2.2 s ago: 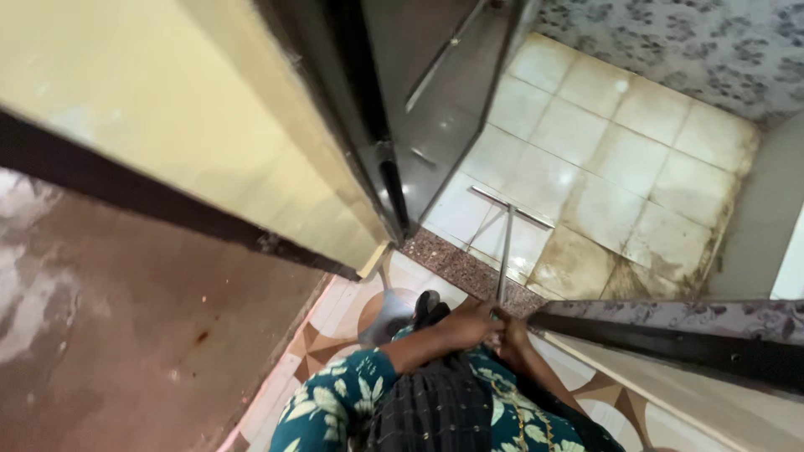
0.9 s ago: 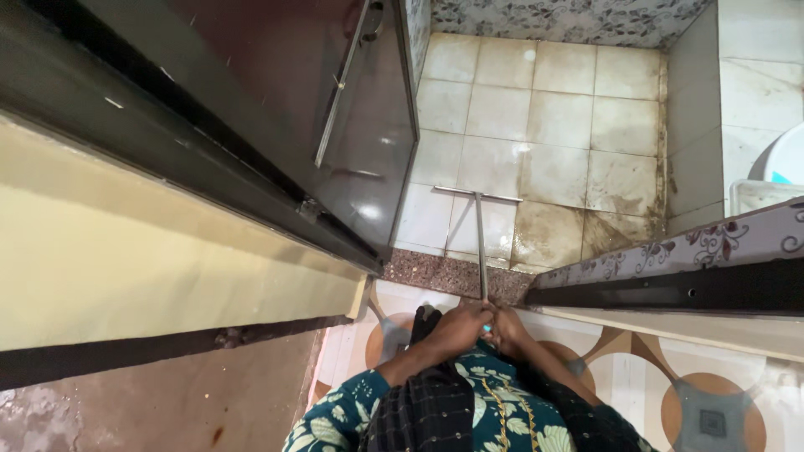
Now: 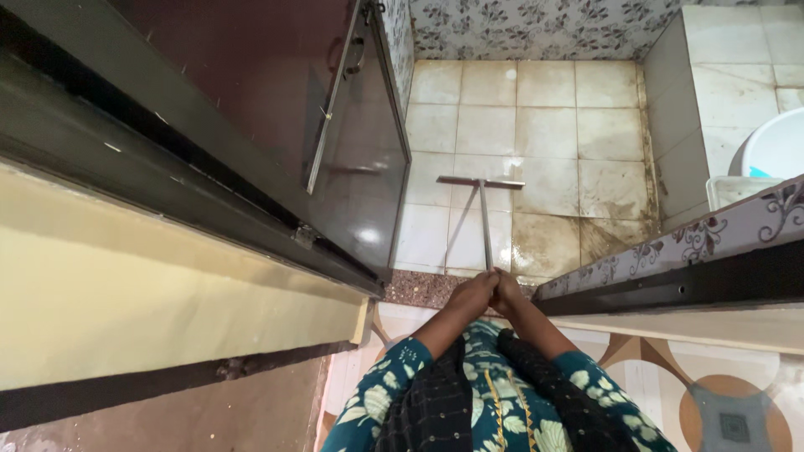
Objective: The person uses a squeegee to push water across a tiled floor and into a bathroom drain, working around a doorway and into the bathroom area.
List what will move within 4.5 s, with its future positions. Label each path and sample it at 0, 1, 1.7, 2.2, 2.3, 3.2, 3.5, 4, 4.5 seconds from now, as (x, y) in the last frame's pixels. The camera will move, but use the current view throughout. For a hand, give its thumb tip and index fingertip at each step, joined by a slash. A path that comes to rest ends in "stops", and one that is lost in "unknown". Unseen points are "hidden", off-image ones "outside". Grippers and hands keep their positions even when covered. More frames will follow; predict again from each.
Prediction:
long-handled metal floor squeegee: (485, 223) (493, 240) (497, 228) (495, 238) (497, 233) (495, 250) (501, 240) (498, 262) (515, 288)
left hand: (492, 287)/(495, 284) (498, 305)/(499, 310) (502, 300)/(501, 302) (499, 305)/(498, 318) (503, 300)/(501, 305) (499, 332)/(500, 326) (503, 314)/(506, 312) (499, 353)/(502, 343) (509, 374)/(519, 362)
right hand: (491, 264)/(482, 267) (502, 287)/(487, 290) (500, 275)/(494, 277) (499, 288)/(490, 291) (499, 278)/(492, 280) (497, 306)/(489, 310) (504, 287)/(491, 291) (495, 320)/(493, 319) (500, 352)/(502, 338)

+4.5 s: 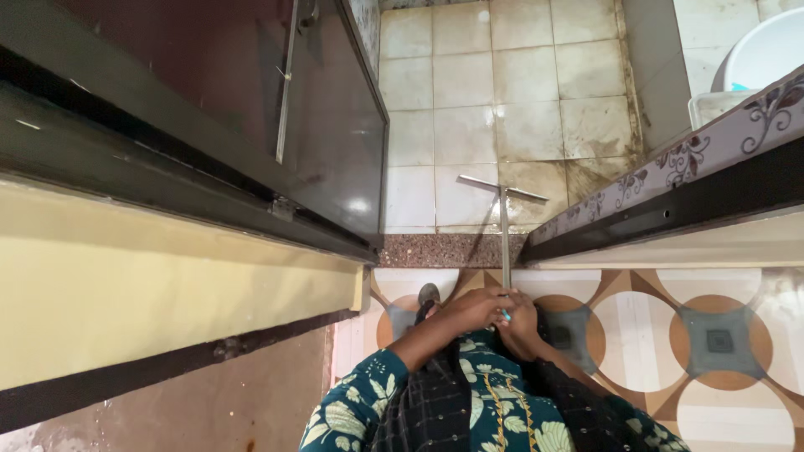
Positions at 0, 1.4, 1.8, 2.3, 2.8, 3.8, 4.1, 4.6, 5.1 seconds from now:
long-handled metal floor squeegee: (505, 237) (500, 248) (493, 238) (479, 258) (477, 271) (475, 262) (472, 265) (467, 276) (464, 279)
left hand: (506, 321)/(515, 308) (481, 354)/(490, 345) (466, 326)/(470, 319) (451, 337)/(457, 332) (451, 356)/(454, 345) (453, 330)/(456, 335) (450, 353)/(457, 343) (444, 367)/(455, 361) (441, 367)/(458, 362)
right hand: (496, 303)/(497, 289) (490, 316)/(478, 321) (477, 284)/(462, 293) (458, 306)/(449, 306) (458, 328)/(443, 335) (453, 307)/(446, 307) (456, 319)/(438, 331) (452, 328)/(447, 338) (451, 333)/(444, 341)

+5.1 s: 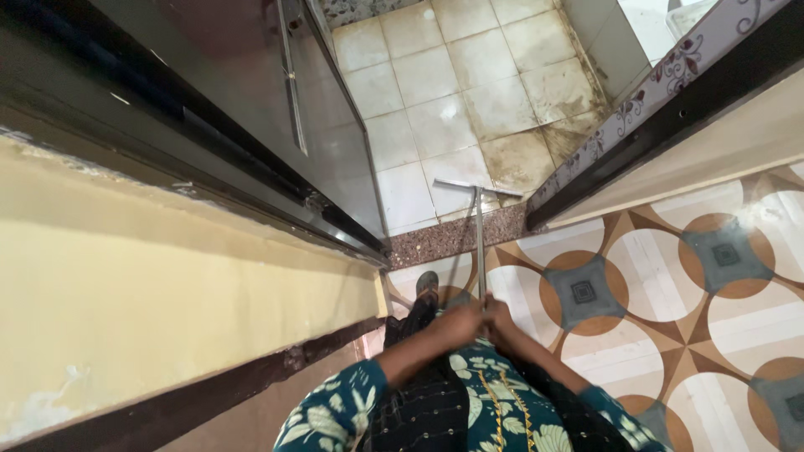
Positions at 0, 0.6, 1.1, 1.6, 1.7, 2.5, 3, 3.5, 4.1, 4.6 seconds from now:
long-handled metal floor squeegee: (480, 242) (486, 226) (495, 224) (491, 228) (493, 223) (497, 222) (486, 234) (493, 218) (497, 229) (506, 237)
left hand: (479, 329)/(494, 321) (486, 316)/(492, 310) (505, 289)/(503, 291) (494, 304)/(498, 301) (494, 300)/(496, 299) (488, 311)/(494, 311) (490, 317)/(494, 306) (502, 290)/(500, 291) (507, 305)/(498, 312) (511, 312)/(519, 312)
right hand: (479, 298)/(473, 308) (489, 271)/(480, 291) (494, 271)/(487, 268) (499, 277)/(485, 288) (499, 267)/(488, 284) (495, 275)/(483, 281) (480, 295)/(474, 296) (496, 266)/(479, 278) (495, 282)/(485, 286) (512, 287)/(499, 294)

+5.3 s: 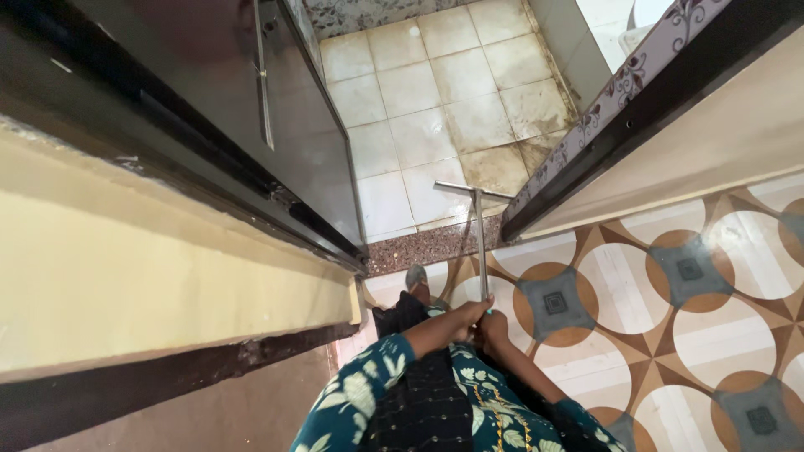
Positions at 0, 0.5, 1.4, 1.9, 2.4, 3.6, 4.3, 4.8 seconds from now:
long-handled metal floor squeegee: (481, 244) (480, 220) (481, 171) (498, 161) (517, 138) (500, 149) (485, 162) (478, 146)
left hand: (494, 292)/(494, 315) (501, 281)/(501, 284) (489, 235)/(494, 230) (513, 206)/(522, 215) (544, 177)/(538, 183) (527, 184)/(531, 194) (511, 200)/(511, 209) (513, 178)/(506, 187)
right hand: (479, 306)/(476, 313) (479, 280)/(478, 285) (486, 243)/(481, 256) (494, 228)/(499, 232) (523, 187)/(518, 194) (510, 213)/(513, 211) (505, 228)/(506, 216) (491, 211)/(492, 207)

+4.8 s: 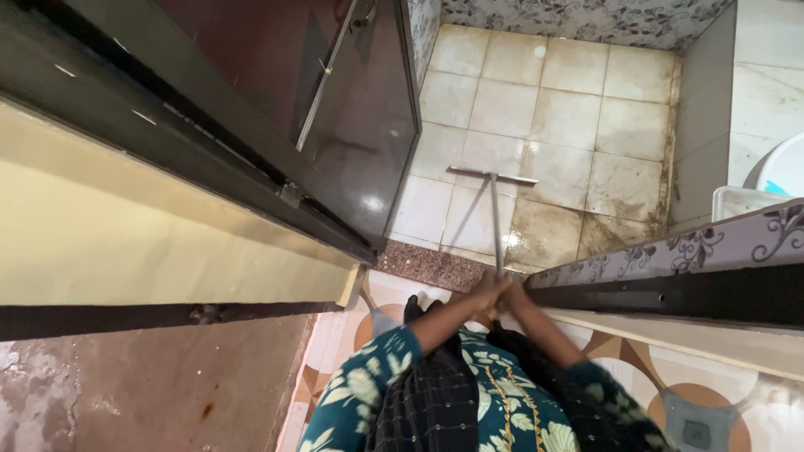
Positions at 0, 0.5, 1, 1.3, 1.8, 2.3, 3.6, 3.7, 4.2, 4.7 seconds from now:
long-handled metal floor squeegee: (496, 222) (487, 215) (481, 215) (474, 222) (471, 226) (475, 213) (513, 195) (514, 197) (511, 201) (500, 195)
left hand: (511, 276)/(503, 277) (498, 260)/(491, 264) (493, 264)/(487, 263) (485, 275)/(479, 275) (479, 289)/(475, 284) (472, 277)/(470, 274) (506, 256)/(499, 255) (505, 261)/(499, 259) (509, 253)/(504, 256) (508, 246)/(499, 250)
right hand: (479, 291)/(484, 286) (465, 286)/(463, 282) (464, 278)/(464, 275) (457, 291)/(459, 287) (448, 299)/(451, 295) (443, 280)/(448, 271) (480, 254)/(494, 254) (485, 253)/(483, 254) (481, 260)/(483, 260) (480, 264)/(485, 259)

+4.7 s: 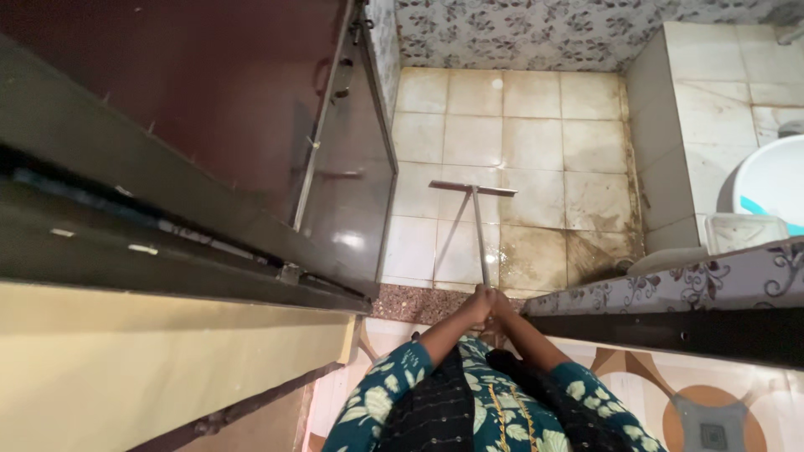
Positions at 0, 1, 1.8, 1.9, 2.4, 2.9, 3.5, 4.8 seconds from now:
long-handled metal floor squeegee: (480, 235) (475, 239) (464, 215) (464, 213) (461, 221) (463, 249) (469, 256) (477, 269)
left hand: (497, 287)/(488, 290) (499, 297)/(490, 298) (477, 260)/(473, 268) (478, 257)/(475, 263) (474, 262)/(472, 270) (477, 295)/(476, 302) (491, 310)/(492, 310) (487, 317)/(493, 321)
right hand: (472, 305)/(476, 298) (477, 322)/(476, 312) (475, 298)/(471, 292) (471, 291)/(471, 287) (462, 276)/(463, 287) (464, 311)/(460, 317) (490, 310)/(480, 314) (483, 322)/(473, 321)

